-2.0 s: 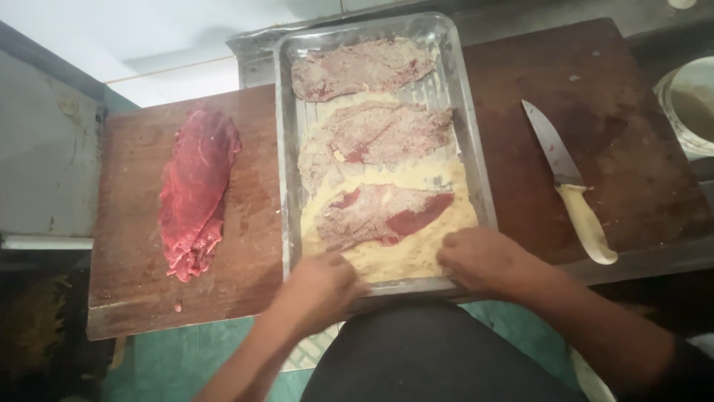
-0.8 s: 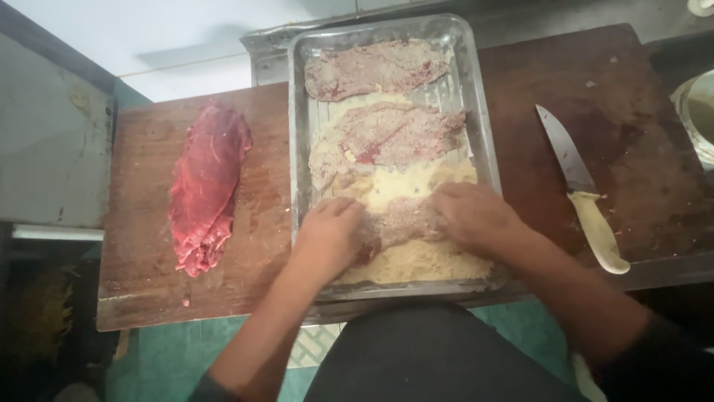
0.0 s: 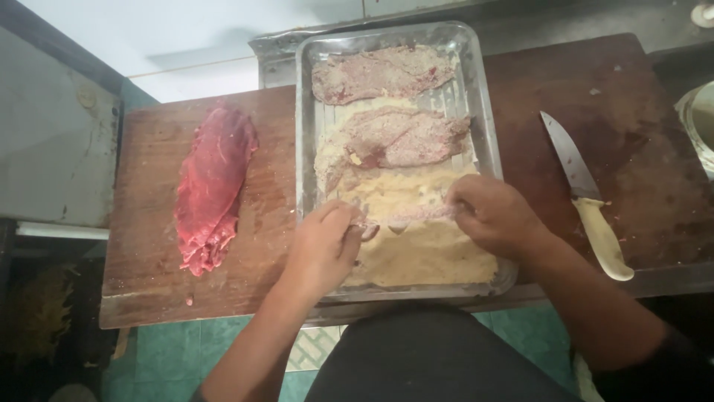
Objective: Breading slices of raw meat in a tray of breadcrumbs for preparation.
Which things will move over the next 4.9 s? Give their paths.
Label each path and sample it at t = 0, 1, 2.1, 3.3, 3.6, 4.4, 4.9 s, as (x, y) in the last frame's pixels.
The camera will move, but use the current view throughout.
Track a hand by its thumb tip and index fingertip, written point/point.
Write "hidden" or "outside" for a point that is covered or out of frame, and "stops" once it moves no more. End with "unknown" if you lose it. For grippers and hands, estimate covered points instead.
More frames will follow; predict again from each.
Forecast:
thin slice of meat: (406, 217) (409, 209) (380, 70) stops
thin slice of meat: (213, 179) (213, 179) (213, 179) (209, 168) (211, 165) (310, 118) (408, 234)
left hand: (362, 231)/(363, 223) (367, 223)/(368, 215) (221, 161)/(223, 155) (212, 209)/(196, 215) (202, 207)/(204, 211) (275, 77)/(299, 70) (360, 241)/(364, 232)
right hand: (452, 212)/(454, 208) (459, 218)/(456, 203) (480, 218)/(474, 203) (423, 256)/(417, 240) (439, 258)/(430, 240) (487, 265)/(483, 247) (463, 235)/(456, 218)

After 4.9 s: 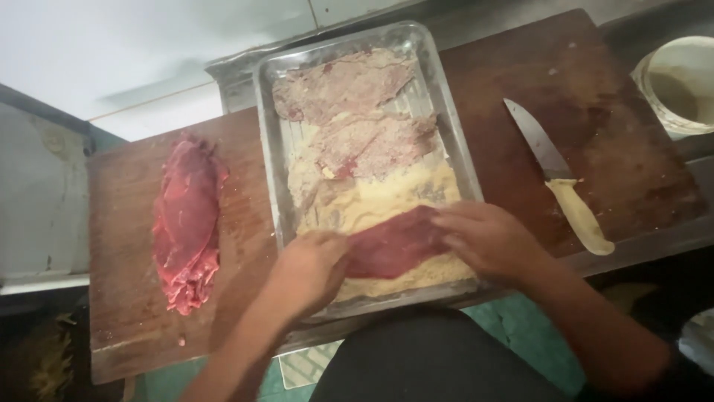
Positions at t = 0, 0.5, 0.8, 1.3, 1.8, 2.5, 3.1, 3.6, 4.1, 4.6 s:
thin slice of meat: (393, 243) (379, 223) (395, 230) (391, 225) (362, 158) (342, 86) stops
thin slice of meat: (186, 214) (186, 214) (186, 214) (186, 214) (186, 214) (186, 214) (196, 202) (320, 219) (385, 236) (374, 229)
left hand: (345, 259)/(349, 249) (337, 244)/(334, 236) (345, 275)/(347, 264) (361, 241)/(352, 225) (319, 178)/(326, 159) (166, 152)/(174, 177) (180, 174)/(191, 162) (265, 224)/(275, 228) (357, 253)/(345, 228) (327, 249)/(331, 243)
right hand: (446, 238)/(437, 222) (424, 212)/(424, 208) (457, 268)/(446, 250) (425, 230)/(428, 211) (409, 154)/(410, 153) (441, 241)/(429, 225) (447, 269)/(440, 252) (458, 262)/(449, 246) (415, 222)/(407, 206) (424, 205)/(420, 211)

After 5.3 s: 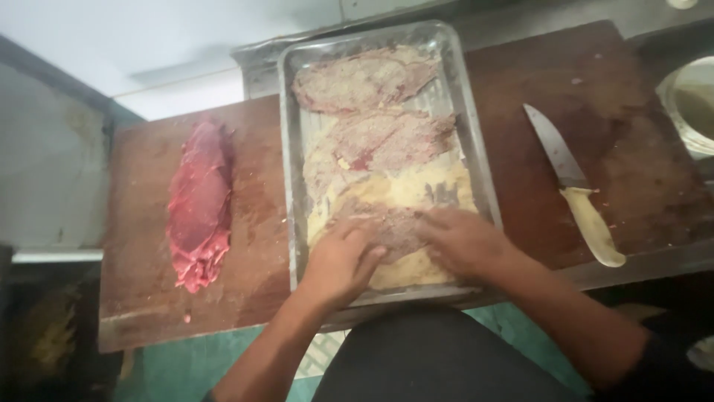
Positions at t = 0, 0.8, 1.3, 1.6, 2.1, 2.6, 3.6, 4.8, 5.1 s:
thin slice of meat: (393, 229) (383, 219) (393, 196) (380, 82) (363, 75) stops
thin slice of meat: (200, 198) (200, 198) (200, 198) (200, 198) (200, 198) (200, 198) (187, 192) (378, 202) (391, 237)
left hand: (384, 253)/(376, 238) (339, 238)/(340, 224) (349, 215)/(355, 203) (329, 88)/(341, 80) (408, 226)/(415, 210) (362, 278)/(357, 265) (187, 241)/(184, 232) (328, 191)/(345, 195) (337, 247)/(349, 237)
right hand: (434, 250)/(417, 229) (429, 217)/(440, 213) (443, 185)/(445, 183) (439, 51)/(430, 66) (436, 207)/(430, 193) (424, 251)/(425, 236) (419, 267)/(415, 249) (434, 216)/(430, 211) (450, 232)/(443, 218)

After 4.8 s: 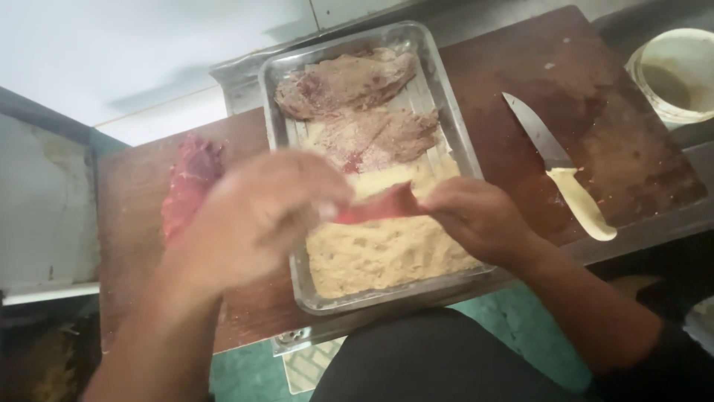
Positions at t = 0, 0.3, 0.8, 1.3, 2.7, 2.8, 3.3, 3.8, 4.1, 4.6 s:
thin slice of meat: (374, 205) (391, 240) (384, 216) (383, 227) (346, 87) stops
thin slice of meat: (192, 184) (192, 184) (192, 184) (192, 184) (192, 184) (192, 184) (192, 184) (76, 256) (102, 270) (400, 241)
left hand: (326, 200)/(343, 202) (339, 255)/(349, 244) (345, 247)/(349, 237) (409, 272)/(407, 255) (192, 189)/(188, 176) (141, 188)/(134, 182) (196, 166)/(188, 163) (138, 215)/(140, 199) (173, 190)/(162, 192) (353, 248)/(345, 243)
right hand: (429, 213)/(426, 209) (447, 228)/(438, 215) (435, 207)/(429, 204) (425, 250)/(417, 231) (434, 191)/(422, 178) (449, 218)/(438, 204) (451, 229)/(444, 218) (441, 230)/(439, 222) (443, 230)/(443, 226) (441, 215)/(440, 201)

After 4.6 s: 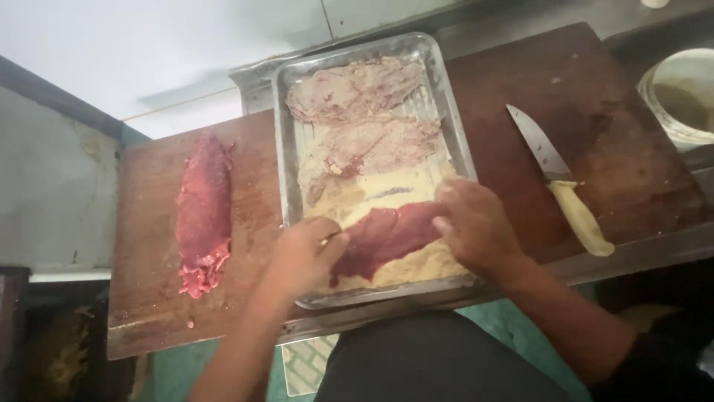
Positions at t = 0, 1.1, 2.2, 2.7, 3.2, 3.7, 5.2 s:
thin slice of meat: (387, 236) (392, 236) (370, 123) (352, 88) stops
thin slice of meat: (204, 209) (204, 209) (204, 209) (204, 209) (225, 201) (226, 214) (393, 227)
left hand: (346, 241)/(339, 237) (356, 241)/(355, 233) (318, 132)/(320, 111) (221, 159)/(221, 155) (196, 142)/(195, 153) (202, 187)/(198, 171) (326, 262)/(333, 251)
right hand: (434, 216)/(435, 202) (431, 240)/(434, 228) (415, 107)/(413, 104) (430, 217)/(420, 204) (435, 229)/(424, 210) (427, 221)/(422, 209) (457, 259)/(464, 264)

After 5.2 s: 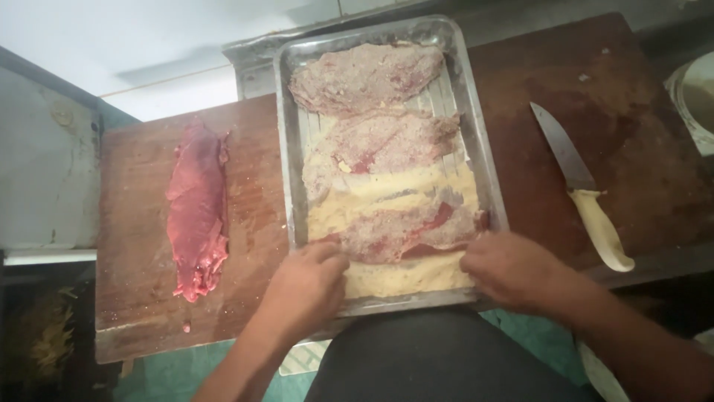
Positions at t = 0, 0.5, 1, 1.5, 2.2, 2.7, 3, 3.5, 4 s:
thin slice of meat: (402, 231) (396, 232) (383, 224) (396, 232) (376, 210) (387, 234) (385, 233) (376, 216) (383, 206)
left hand: (337, 277)/(344, 265) (357, 277)/(355, 219) (345, 236)/(351, 222) (352, 259)/(353, 258) (336, 225)/(333, 212) (348, 236)/(347, 218) (347, 238)/(342, 228) (353, 225)/(359, 213) (338, 222)/(356, 207)
right hand: (471, 271)/(479, 277) (439, 233)/(443, 220) (432, 225)/(422, 215) (451, 242)/(445, 232) (415, 234)/(443, 248) (431, 242)/(430, 236) (425, 247)/(427, 241) (407, 229)/(408, 210) (410, 225)/(404, 210)

